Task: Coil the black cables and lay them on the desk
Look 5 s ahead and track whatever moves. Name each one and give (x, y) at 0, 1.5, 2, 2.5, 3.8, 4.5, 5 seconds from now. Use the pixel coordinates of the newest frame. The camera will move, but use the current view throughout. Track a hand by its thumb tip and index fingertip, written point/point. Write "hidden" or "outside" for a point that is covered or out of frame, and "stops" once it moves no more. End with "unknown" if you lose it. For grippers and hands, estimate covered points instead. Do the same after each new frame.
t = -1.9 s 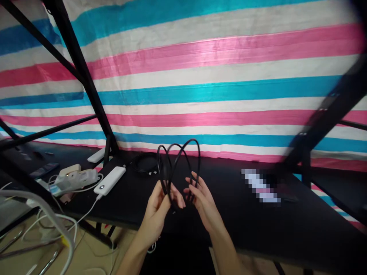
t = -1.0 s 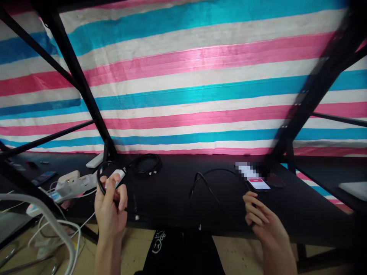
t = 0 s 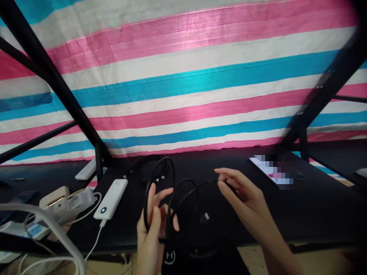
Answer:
black cable: (182, 200) (242, 203) (230, 195) (233, 189) (164, 221) (173, 212) (178, 212)
left hand: (158, 205)/(150, 184) (138, 194)/(134, 189) (104, 185)/(101, 182) (113, 183)/(121, 176) (127, 242)/(133, 231) (137, 218)/(144, 200) (159, 222)/(165, 216)
right hand: (216, 184)/(212, 173) (321, 191)/(316, 190) unknown

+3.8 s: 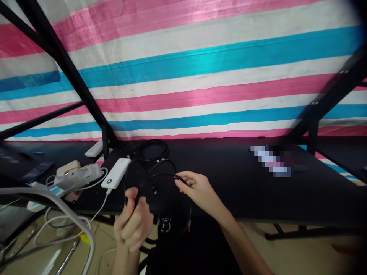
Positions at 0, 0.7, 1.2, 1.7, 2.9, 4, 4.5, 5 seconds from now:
black cable: (159, 187) (168, 180) (172, 182) (190, 185) (199, 177) (209, 183) (194, 170) (198, 179)
left hand: (127, 197)/(132, 189) (136, 182)/(143, 170) (155, 188)/(161, 184) (148, 182)/(156, 180) (158, 155)/(172, 158) (186, 165)/(185, 168) (176, 167)/(174, 166) (179, 171)/(174, 172)
right hand: (176, 180)/(174, 178) (228, 159)/(224, 165) (217, 157)/(211, 161) (272, 156)/(267, 159) (224, 182)/(234, 187) (230, 163)/(240, 182) (220, 167)/(224, 182) (225, 166)/(221, 178)

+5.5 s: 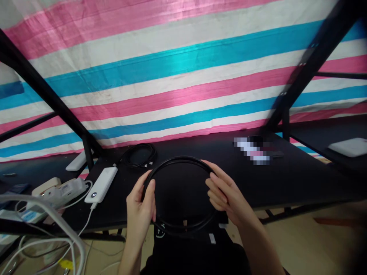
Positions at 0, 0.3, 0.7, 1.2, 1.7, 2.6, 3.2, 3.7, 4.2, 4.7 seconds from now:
black cable: (181, 194) (182, 188) (190, 165) (194, 173) (198, 187) (191, 220) (209, 190) (213, 183) (209, 184) (202, 195)
left hand: (157, 180)/(154, 171) (158, 172)/(158, 179) (181, 169)/(177, 165) (178, 161)/(179, 164) (180, 178)/(182, 173) (173, 213)/(175, 214) (176, 202)/(176, 196) (184, 214)/(181, 193) (180, 218)/(164, 178) (175, 189)/(180, 200)
right hand: (209, 173)/(199, 162) (204, 174)/(196, 173) (202, 162)/(202, 162) (208, 167)/(207, 167) (211, 173)/(212, 159) (211, 193)/(211, 194) (249, 170)/(255, 188) (256, 166)/(252, 174) (249, 171)/(243, 170) (234, 186)/(230, 179)

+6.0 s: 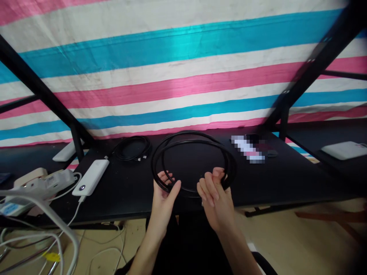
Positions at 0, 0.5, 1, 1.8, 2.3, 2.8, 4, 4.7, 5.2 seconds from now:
black cable: (193, 163) (178, 172) (184, 184) (180, 175) (162, 173) (158, 167) (181, 145) (182, 147) (181, 148)
left hand: (177, 180)/(168, 173) (164, 177)/(163, 177) (172, 170)/(161, 168) (167, 169)/(160, 187) (147, 176)/(144, 197) (149, 169)/(153, 186) (160, 172)/(171, 172) (167, 156)/(166, 155) (174, 150)/(169, 151)
right hand: (216, 169)/(212, 176) (196, 172)/(187, 180) (195, 171)/(195, 168) (202, 158)/(199, 168) (173, 176)/(177, 181) (169, 172)/(168, 177) (193, 151)/(191, 146) (193, 147)/(194, 140) (194, 149)/(188, 143)

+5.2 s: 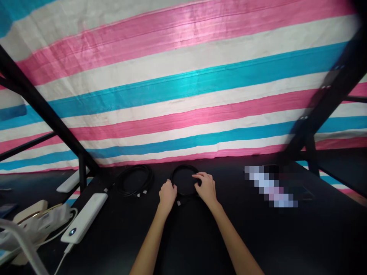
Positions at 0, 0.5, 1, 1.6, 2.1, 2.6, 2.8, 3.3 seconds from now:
black cable: (185, 182) (184, 177) (183, 173) stops
black cable: (126, 179) (126, 179) (126, 179) (126, 179) (126, 178) (114, 166) (111, 162) (159, 217)
left hand: (176, 184)/(172, 184) (176, 180)/(173, 179) (170, 178)/(168, 176) (163, 179)/(161, 175) (140, 191)/(138, 190) (97, 173)/(104, 180) (61, 186)/(78, 194) (91, 216)/(101, 227)
right hand: (200, 183)/(193, 176) (201, 177)/(197, 171) (201, 175)/(199, 172) (199, 176)/(201, 171) (200, 172)/(201, 172) (201, 171)/(201, 172) (198, 171)/(198, 169) (184, 219)/(161, 211)

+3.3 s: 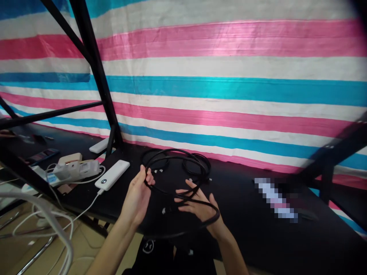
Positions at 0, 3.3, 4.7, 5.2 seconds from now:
black cable: (179, 187) (224, 220) (228, 211) (238, 206)
left hand: (146, 163)/(149, 174) (134, 169)/(140, 180) (199, 208)/(209, 211) (232, 206)/(240, 207)
right hand: (208, 189)/(185, 181) (326, 258)/(306, 249) (259, 225)/(259, 194) (237, 229)/(257, 191)

